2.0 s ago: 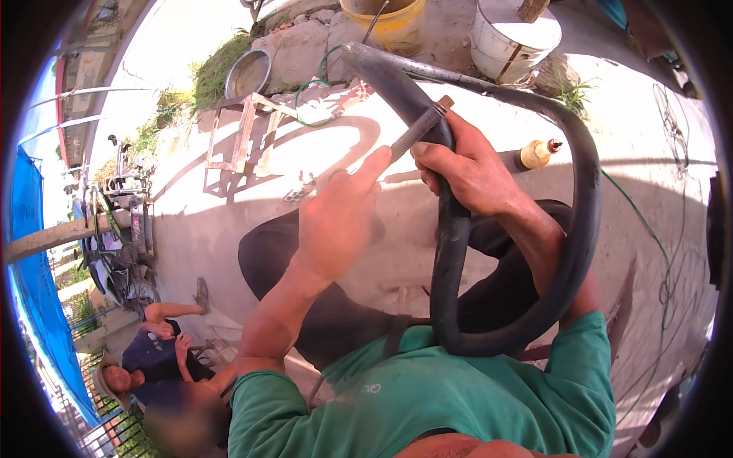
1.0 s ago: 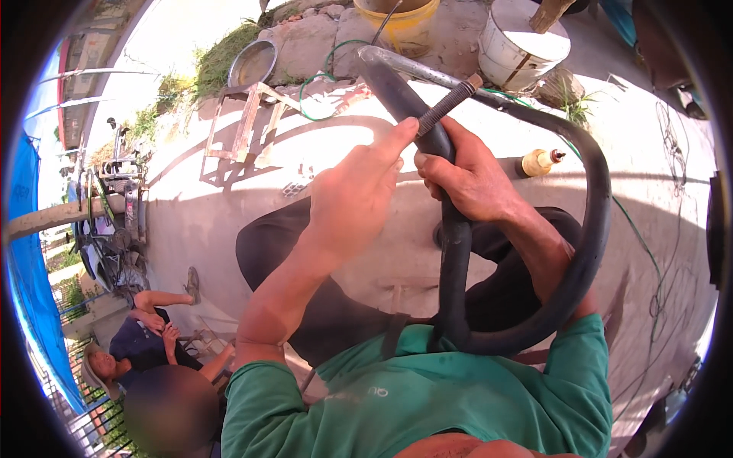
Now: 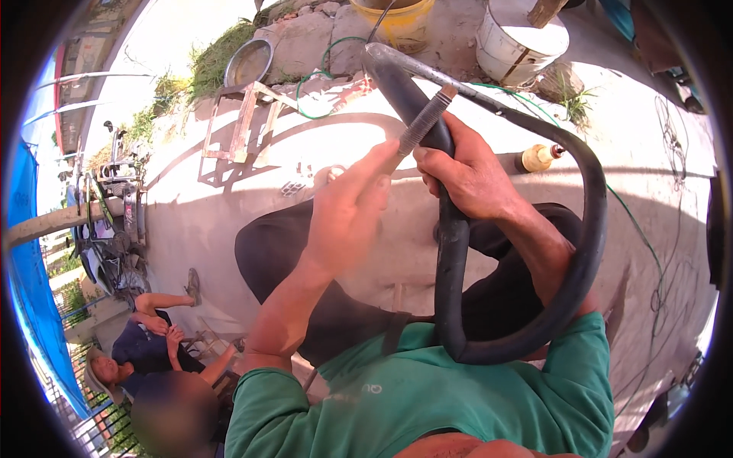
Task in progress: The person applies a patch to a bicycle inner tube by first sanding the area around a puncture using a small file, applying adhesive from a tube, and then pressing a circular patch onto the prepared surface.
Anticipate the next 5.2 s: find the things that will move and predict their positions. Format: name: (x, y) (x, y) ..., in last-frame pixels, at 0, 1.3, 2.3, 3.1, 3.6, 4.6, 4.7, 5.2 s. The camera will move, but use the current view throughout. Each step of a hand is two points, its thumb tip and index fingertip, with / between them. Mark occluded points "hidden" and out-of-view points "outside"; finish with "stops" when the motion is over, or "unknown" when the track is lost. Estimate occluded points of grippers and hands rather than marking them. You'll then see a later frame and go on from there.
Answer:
small file with wooden handle: (419, 126) (403, 141) (419, 125) (401, 148) (416, 132) (420, 112) (384, 119) (387, 137)
left hand: (384, 181)/(392, 140) (366, 201)/(370, 162) (379, 189)/(386, 150) (363, 203)/(368, 167) (371, 189)/(382, 153) (367, 173)/(377, 133) (347, 187)/(348, 149) (349, 189)/(350, 155)
right hand: (423, 158)/(409, 125) (419, 160)/(404, 123) (416, 170)/(401, 131) (415, 168)/(402, 132) (410, 170)/(399, 137) (412, 163)/(400, 127) (416, 156)/(406, 110) (409, 159)/(396, 123)

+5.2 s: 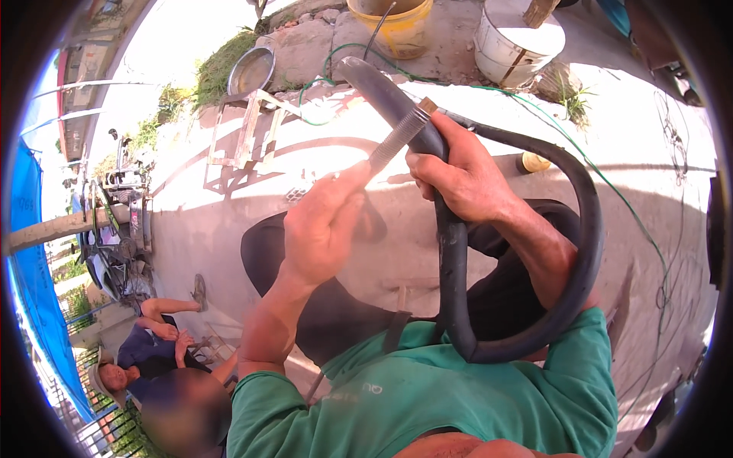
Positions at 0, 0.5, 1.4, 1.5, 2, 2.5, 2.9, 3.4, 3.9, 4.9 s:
black bicycle inner tube: (452, 240) (424, 244) (414, 231) (384, 230) (401, 219) (383, 191) (377, 207) (436, 236) (395, 168) (379, 168)
small file with wooden handle: (395, 141) (347, 45) (330, 51) (308, 51) (254, 66) (216, 93) (239, 92) (287, 132) (302, 101) (328, 69)
left hand: (359, 191)/(360, 158) (376, 91)/(373, 78) (336, 82)/(340, 72) (320, 76)/(321, 65) (266, 89)/(272, 77) (231, 108)/(231, 94) (248, 115)/(250, 101) (290, 150)/(287, 144) (308, 126)/(306, 119) (341, 98)/(343, 86)
right hand: (416, 162)/(403, 128) (409, 145)/(405, 130) (380, 194)/(382, 154) (376, 188)/(388, 129) (466, 169)/(470, 143) (537, 145)/(532, 137) (539, 85)/(515, 91) (491, 123)/(473, 75) (404, 214)/(400, 156) (376, 223)/(381, 174)

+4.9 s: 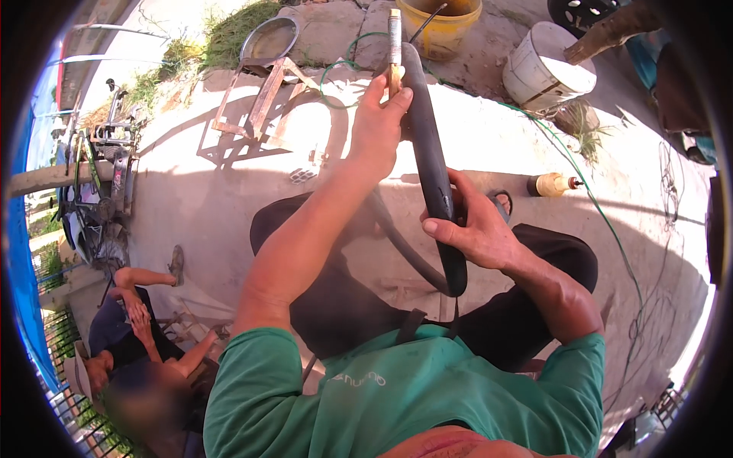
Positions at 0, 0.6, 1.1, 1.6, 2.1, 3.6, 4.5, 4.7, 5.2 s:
black bicycle inner tube: (433, 172) (463, 171) (448, 190) (531, 159) (528, 162) (559, 173) (507, 149) (472, 124) (531, 86)
small file with wooden handle: (395, 55) (325, 40) (336, 32) (398, 25) (435, 64) (242, 61) (329, 176) stops
thin wooden stick: hidden hidden hidden hidden hidden hidden hidden (332, 132) (298, 72)
left hand: (405, 89)/(404, 77) (355, 69)/(354, 68) (350, 70)/(347, 54) (421, 74)/(426, 58) (467, 126)/(477, 116) (294, 74)/(302, 76) (320, 142)/(318, 142) (321, 140)/(320, 139) (330, 83)/(335, 78)
right hand: (428, 229)/(431, 177) (462, 213)/(453, 182) (486, 328)/(457, 255) (508, 176)/(509, 121) (524, 120)/(522, 102) (622, 162)/(586, 95) (555, 122)/(552, 92) (514, 135)/(507, 76) (524, 92)/(503, 67)

